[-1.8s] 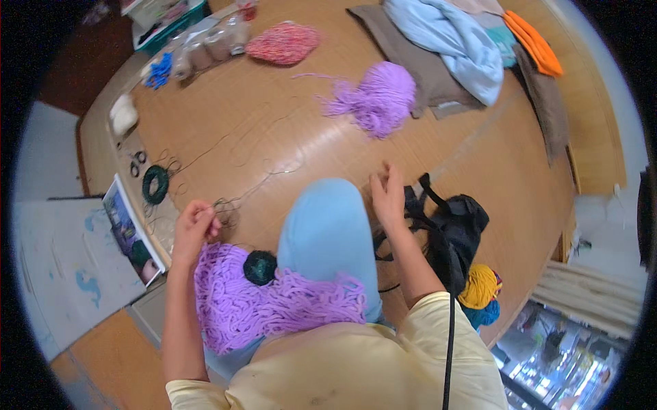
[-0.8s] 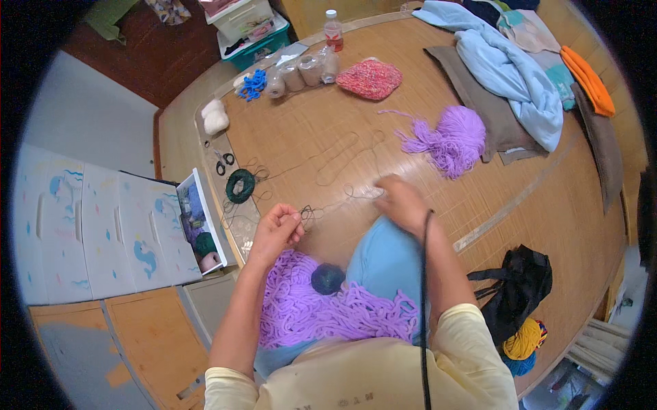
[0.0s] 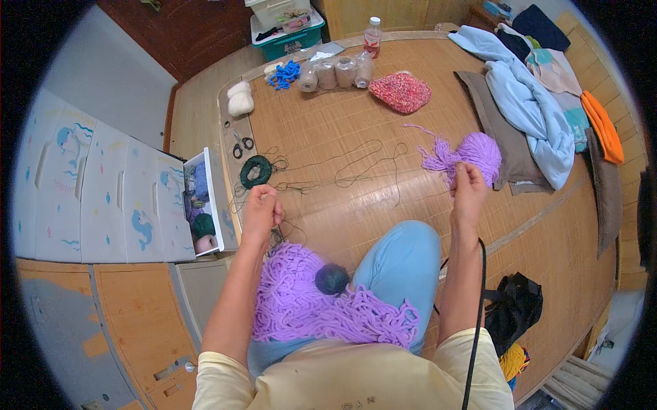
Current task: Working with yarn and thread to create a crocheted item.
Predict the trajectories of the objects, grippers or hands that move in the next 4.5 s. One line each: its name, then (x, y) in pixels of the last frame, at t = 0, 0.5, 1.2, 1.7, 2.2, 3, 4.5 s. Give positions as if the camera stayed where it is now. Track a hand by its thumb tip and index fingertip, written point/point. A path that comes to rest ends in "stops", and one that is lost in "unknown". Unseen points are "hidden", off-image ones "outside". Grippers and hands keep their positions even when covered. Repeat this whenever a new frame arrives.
loose dark green thread: (344, 181) (349, 197) (294, 200) (338, 174) (355, 190) (351, 205) (385, 197)
left hand: (277, 191)/(277, 193) (248, 189)/(249, 191) (253, 172)/(257, 170) (276, 182)/(279, 185) (287, 179)/(289, 177) (194, 183)/(199, 181) (316, 235)/(312, 226)
right hand: (459, 163)/(456, 164) (489, 178)/(486, 177) (327, 217)/(329, 217) (401, 167)/(399, 169) (429, 160)/(429, 163) (481, 167)/(476, 170) (496, 122)/(459, 107)

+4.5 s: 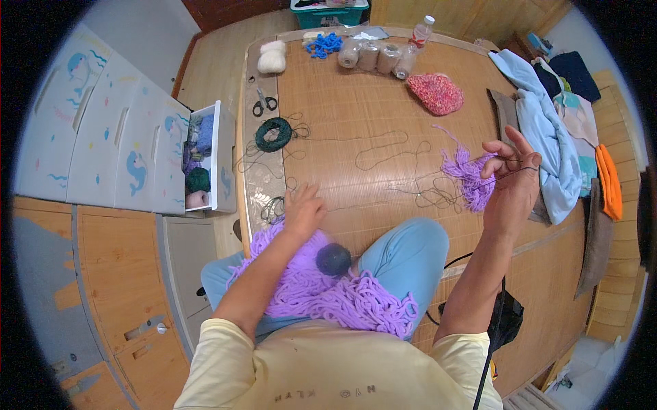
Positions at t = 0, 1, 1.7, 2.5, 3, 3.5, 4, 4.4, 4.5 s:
loose dark green thread: (421, 190) (296, 197) (363, 178) (354, 148) (345, 169) (352, 175) (360, 177) (352, 154) (354, 157)
left hand: (324, 212)/(321, 201) (276, 204)/(278, 195) (258, 168)/(261, 171) (274, 169)/(272, 171) (330, 173)/(331, 170) (334, 173)/(334, 170) (305, 160)/(307, 169) (316, 173)/(315, 182) (313, 176)/(310, 185)
right hand: (539, 153)/(508, 128) (320, 200)/(320, 201) (472, 152)/(473, 156) (444, 144)/(434, 138) (352, 189)/(336, 176) (370, 183)/(369, 146) (416, 179)/(418, 148) (389, 151)/(378, 151) (406, 147)/(396, 149)

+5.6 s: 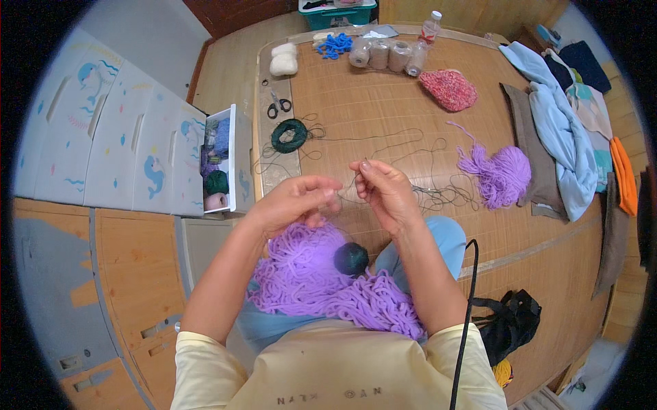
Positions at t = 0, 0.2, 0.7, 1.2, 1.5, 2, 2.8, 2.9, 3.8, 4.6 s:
dark green yarn ball: (351, 258) (351, 258) (351, 258) (351, 258) (351, 258) (351, 258) (351, 258) (351, 258) (303, 232) (248, 239)
loose dark green thread: (349, 187) (347, 189) (369, 194) (376, 190) (387, 191) (378, 188) (380, 198) (374, 197) (395, 202) (352, 194)
left hand: (328, 187)/(338, 186) (323, 195)/(325, 198) (293, 179)/(294, 155) outside outside outside (257, 331)/(253, 325) (336, 285)/(339, 267) (284, 240)/(300, 209) (237, 265)/(239, 200)
right hand: (364, 164)/(353, 167) (375, 163)/(365, 164) (387, 187)/(390, 182) (398, 185)/(398, 180) (403, 188)/(402, 184) (398, 187)/(395, 183) (387, 194)/(386, 187) (388, 196)/(387, 189) (342, 202)/(315, 208) (365, 173)/(357, 177)

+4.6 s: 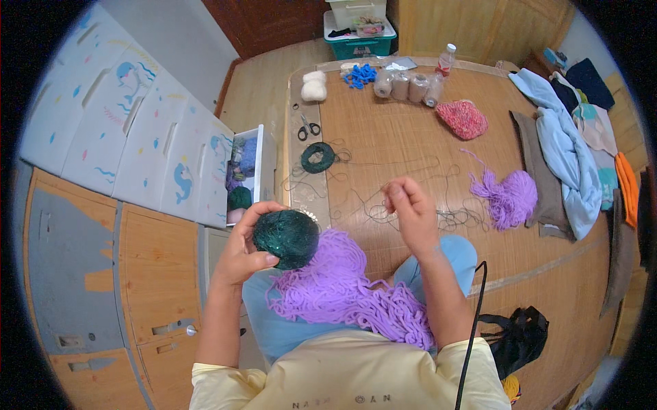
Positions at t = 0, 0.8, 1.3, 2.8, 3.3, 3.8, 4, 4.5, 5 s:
dark green yarn ball: (286, 239) (306, 245) (333, 261) (311, 267) (323, 298) (301, 272) (314, 278) (306, 285) (302, 251)
loose dark green thread: (378, 207) (405, 215) (427, 210) (446, 215) (447, 214) (451, 212) (453, 210) (456, 209) (459, 205)
left hand: (276, 258)/(281, 204) (285, 256)/(304, 200) (319, 280)/(321, 225) (302, 291)/(298, 246) (310, 308)/(312, 258) (295, 292)/(294, 241) (305, 297)/(303, 252) (286, 299)/(296, 249) (300, 277)/(289, 232)
right hand: (390, 189)/(383, 192) (337, 216)/(337, 218) (337, 222)/(335, 217) (333, 289)/(330, 284) (338, 273)/(337, 271) (338, 281)/(339, 281) (334, 288)/(334, 287) (337, 282)/(337, 280) (327, 308)/(326, 308)

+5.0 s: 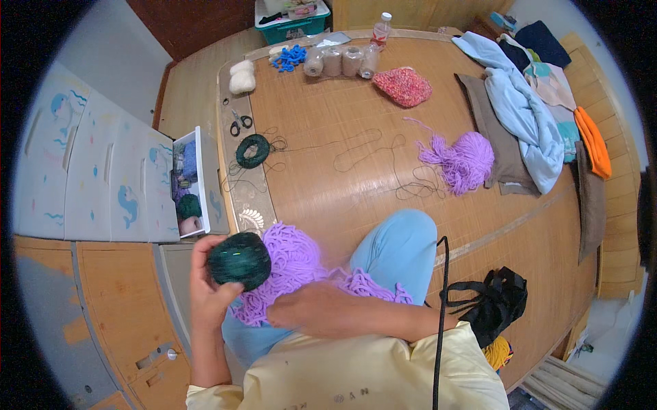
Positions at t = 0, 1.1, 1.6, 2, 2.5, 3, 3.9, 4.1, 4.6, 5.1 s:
dark green yarn ball: (239, 262) (235, 264) (247, 262) (234, 258) (267, 289) (244, 302) (235, 276) (267, 321) (253, 327) (291, 328)
loose dark green thread: (402, 179) (384, 163) (353, 161) (334, 159) (256, 173) (253, 178) (221, 187) (216, 187) (234, 180) (244, 178)
left hand: (244, 290)/(225, 243) (237, 293)/(221, 243) (252, 288)/(235, 248) (232, 284)/(213, 239) (260, 308)/(248, 261) (223, 312)/(228, 258) (229, 305)/(220, 255) (250, 339)/(245, 288) (233, 337)/(243, 289) (271, 340)/(275, 291)
right hand: (280, 317)/(281, 315) (282, 306)/(281, 305) (285, 302)/(283, 294) (279, 305)/(283, 299) (274, 281)/(278, 277) (283, 285)/(283, 284) (285, 329)/(281, 324) (282, 292)/(277, 287) (289, 291)/(288, 288) (301, 291)/(304, 288)

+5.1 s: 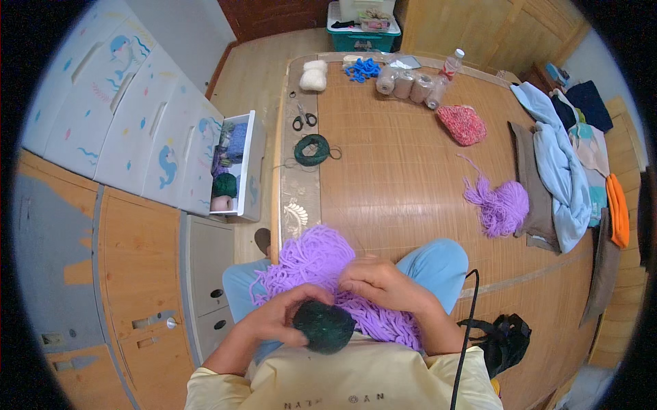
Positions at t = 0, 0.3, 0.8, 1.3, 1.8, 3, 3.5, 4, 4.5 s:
dark green yarn ball: (323, 326) (277, 260) (247, 267) (261, 277) (360, 276) stops
ring-shaped dark green yarn skein: (311, 150) (311, 150) (328, 177) (329, 181) (329, 181) (320, 174) (291, 152) (279, 140) (251, 132)
loose dark green thread: (318, 174) (323, 177) (395, 205) (410, 214) (393, 207) (335, 199) (338, 186) (329, 182) (319, 180)
left hand: (303, 333)/(319, 288) (257, 273)/(277, 237) (216, 276)/(247, 238) (235, 284)/(257, 249) (355, 281)/(367, 259) (317, 171)/(310, 170) (286, 138)/(284, 143) (278, 126)/(275, 125) (248, 116)/(248, 119)
right hand: (346, 293)/(348, 291) (348, 297)/(345, 293) (444, 230)/(441, 227) (503, 220)/(486, 213) (457, 229)/(457, 213) (350, 197)/(353, 195) (368, 188)/(366, 189) (374, 188)/(372, 191) (373, 207)/(374, 206)

